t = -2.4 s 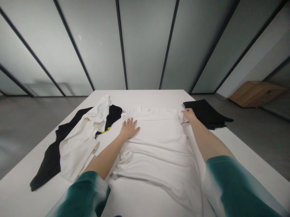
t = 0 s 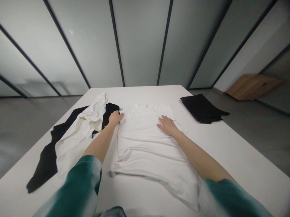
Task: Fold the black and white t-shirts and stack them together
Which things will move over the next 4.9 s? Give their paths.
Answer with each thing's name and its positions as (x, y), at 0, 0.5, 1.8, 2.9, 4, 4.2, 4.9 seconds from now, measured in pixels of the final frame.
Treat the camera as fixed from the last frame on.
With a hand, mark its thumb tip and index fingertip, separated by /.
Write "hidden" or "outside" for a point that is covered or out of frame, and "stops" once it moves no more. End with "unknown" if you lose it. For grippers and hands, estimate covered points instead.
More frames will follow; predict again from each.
white t-shirt: (151, 145) (151, 145) (151, 145) (150, 137) (148, 127) stops
left hand: (123, 115)/(120, 116) (111, 111)/(108, 107) (135, 120)/(135, 118) (138, 117)/(134, 110) unknown
right hand: (157, 125)/(158, 119) (157, 125)/(158, 119) (164, 119)/(165, 115) (160, 114)/(161, 110) (156, 115)/(158, 110) (156, 116)/(159, 110) unknown

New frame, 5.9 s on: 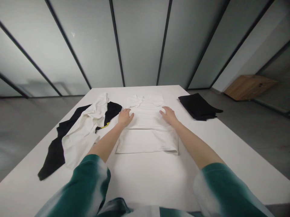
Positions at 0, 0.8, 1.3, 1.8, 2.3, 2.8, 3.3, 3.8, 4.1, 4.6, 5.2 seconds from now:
white t-shirt: (147, 124) (147, 124) (147, 125) (146, 118) (149, 115) (149, 120) (148, 119) (149, 130) (150, 129) (150, 128) (149, 122)
left hand: (133, 114)/(130, 111) (120, 138)/(118, 140) (130, 143)/(129, 145) (127, 123)/(125, 126) (123, 126)/(125, 121) (111, 121)/(113, 121) (126, 110)/(126, 106) (128, 121)/(127, 122) (124, 114)/(122, 111) (124, 116)/(123, 113) (124, 108)/(124, 105)
right hand: (161, 112)/(162, 109) (177, 135)/(180, 138) (165, 148)/(165, 142) (168, 137)/(162, 133) (197, 121)/(189, 116) (198, 111)/(197, 113) (167, 110)/(168, 104) (168, 124)/(168, 124) (173, 115)/(173, 114) (174, 116)/(172, 114) (170, 109)/(170, 104)

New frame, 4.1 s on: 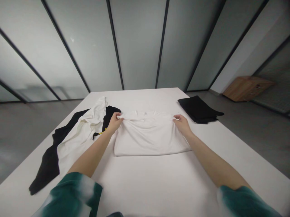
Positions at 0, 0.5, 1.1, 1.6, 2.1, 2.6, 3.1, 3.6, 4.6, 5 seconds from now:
white t-shirt: (150, 134) (150, 133) (149, 126) (148, 126) (147, 118) stops
left hand: (123, 118)/(120, 115) (123, 121)/(122, 118) (123, 112)/(123, 109) (126, 134)/(120, 135) (129, 123)/(127, 120) (128, 120)/(124, 122) (125, 115)/(123, 118) (125, 114)/(123, 116) (124, 120)/(124, 116) (132, 126)/(130, 122)
right hand: (174, 119)/(173, 118) (175, 120)/(172, 117) (170, 112)/(170, 107) (170, 127)/(173, 121) (162, 122)/(164, 118) (173, 122)/(174, 119) (175, 117)/(174, 118) (176, 118)/(175, 119) (174, 120)/(173, 116) (159, 127)/(159, 124)

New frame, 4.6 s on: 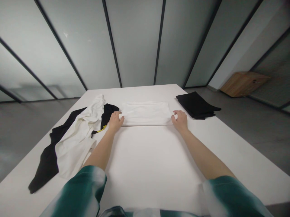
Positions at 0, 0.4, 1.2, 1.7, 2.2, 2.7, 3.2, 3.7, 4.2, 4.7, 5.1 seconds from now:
white t-shirt: (146, 114) (145, 114) (151, 122) (150, 122) (148, 121) (148, 107) (146, 98) (145, 116) (143, 123) stops
left hand: (122, 117)/(122, 114) (131, 123)/(129, 119) (144, 126)/(141, 121) (136, 116)/(134, 116) (131, 109)/(129, 106) (125, 89)/(125, 89) (125, 99)/(124, 97) (134, 123)/(131, 117) (122, 118)/(122, 117) (129, 122)/(125, 117) (130, 123)/(128, 119)
right hand: (172, 116)/(171, 113) (158, 123)/(158, 121) (159, 120)/(162, 114) (164, 117)/(165, 117) (166, 108)/(168, 107) (173, 88)/(173, 88) (172, 100)/(171, 100) (160, 118)/(158, 115) (159, 120)/(157, 121) (156, 123)/(155, 122) (155, 123)/(155, 121)

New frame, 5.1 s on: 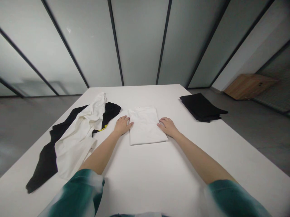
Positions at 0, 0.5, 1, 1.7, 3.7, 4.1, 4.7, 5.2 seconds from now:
white t-shirt: (146, 125) (146, 126) (147, 125) (145, 120) (225, 82) (215, 92) (202, 104) (202, 104)
left hand: (132, 123)/(130, 119) (135, 123)/(135, 121) (133, 119)/(132, 114) (127, 111)/(126, 108) (131, 120)/(131, 118) (131, 120)/(131, 119) (129, 120)/(130, 118) (130, 123)/(130, 119)
right hand: (157, 124)/(158, 122) (156, 126)/(155, 123) (160, 121)/(158, 116) (167, 114)/(166, 114) (237, 81)/(248, 78) unknown

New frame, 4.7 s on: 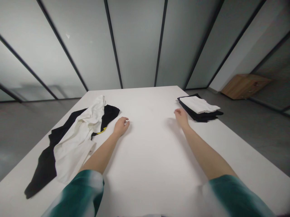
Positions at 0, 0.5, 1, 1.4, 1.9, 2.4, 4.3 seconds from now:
off-white t-shirt: (78, 139) (78, 139) (78, 139) (78, 139) (78, 139) (78, 130) (132, 130)
right hand: (176, 113)/(175, 112) (165, 121)/(163, 120) (165, 121)/(163, 120) (165, 121)/(163, 120) (165, 121)/(163, 120) (165, 121)/(163, 120) (156, 126)/(153, 122)

